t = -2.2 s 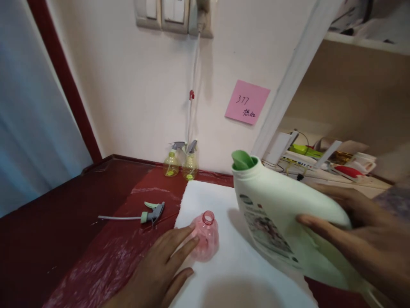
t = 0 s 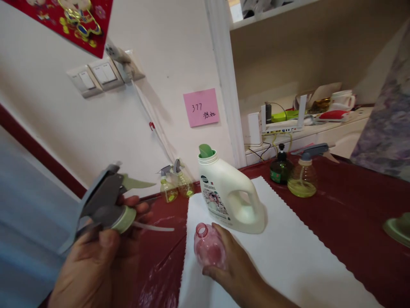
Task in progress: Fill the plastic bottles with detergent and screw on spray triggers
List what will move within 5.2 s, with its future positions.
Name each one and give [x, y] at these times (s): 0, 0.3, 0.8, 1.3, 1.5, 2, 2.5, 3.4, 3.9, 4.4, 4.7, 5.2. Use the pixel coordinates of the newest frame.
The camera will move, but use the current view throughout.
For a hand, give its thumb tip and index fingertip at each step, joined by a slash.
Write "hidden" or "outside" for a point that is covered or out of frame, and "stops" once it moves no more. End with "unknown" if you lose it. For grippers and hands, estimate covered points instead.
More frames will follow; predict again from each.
pink translucent plastic bottle: [209, 247] [209, 248] [209, 248] [211, 248] [211, 248] [212, 249] [204, 257] [201, 265] stops
grey and green spray trigger with tube: [106, 205] [164, 194] [191, 219] [194, 220] [196, 220] [198, 220] [198, 230] stops
left hand: [126, 217]/[125, 203] [172, 206]/[165, 192] [196, 228]/[193, 217] [200, 230]/[197, 221] [202, 230]/[198, 220] [203, 230]/[201, 220] [206, 238]/[202, 219] [207, 237]/[204, 229] [208, 234]/[201, 227] [205, 235]/[206, 231] [209, 236]/[202, 229] [213, 238]/[206, 228]
right hand: [209, 271]/[212, 225] [211, 271]/[211, 225] [210, 275]/[211, 225] [208, 274]/[211, 225] [209, 274]/[211, 225] [213, 258]/[220, 215] [201, 223]/[194, 230] [202, 225]/[198, 228] [205, 226]/[202, 228] stops

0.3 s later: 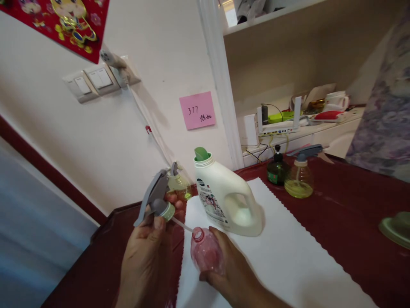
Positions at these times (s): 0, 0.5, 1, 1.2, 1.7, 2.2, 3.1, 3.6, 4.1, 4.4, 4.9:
pink translucent plastic bottle: [206, 252] [207, 252] [208, 252] [209, 253] [209, 254] [200, 263] [198, 271] stops
grey and green spray trigger with tube: [158, 200] [188, 224] [191, 225] [192, 224] [195, 225] [195, 235] stops
left hand: [166, 211]/[160, 198] [193, 232]/[190, 221] [197, 235]/[194, 225] [199, 234]/[195, 224] [200, 235]/[198, 224] [203, 243]/[199, 223] [204, 241]/[201, 234] [205, 239]/[198, 232] [202, 240]/[203, 236] [205, 241]/[199, 233] [210, 243]/[203, 232]
right hand: [209, 276]/[209, 229] [208, 280]/[209, 229] [205, 280]/[209, 229] [207, 279]/[209, 229] [210, 264]/[217, 218] [197, 228]/[190, 234] [199, 230]/[195, 233] [202, 231]/[199, 232] stops

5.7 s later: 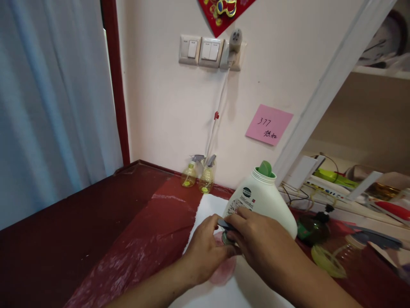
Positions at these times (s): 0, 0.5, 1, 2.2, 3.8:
pink translucent plastic bottle: [222, 267] [223, 268] [220, 266] [221, 265] [223, 258]
grey and green spray trigger with tube: [225, 228] [225, 228] [225, 228] [227, 228] [234, 229]
left hand: [239, 247]/[232, 232] [241, 250]/[235, 230] [235, 248]/[238, 239] [236, 246]/[239, 240] [230, 278]/[236, 232]

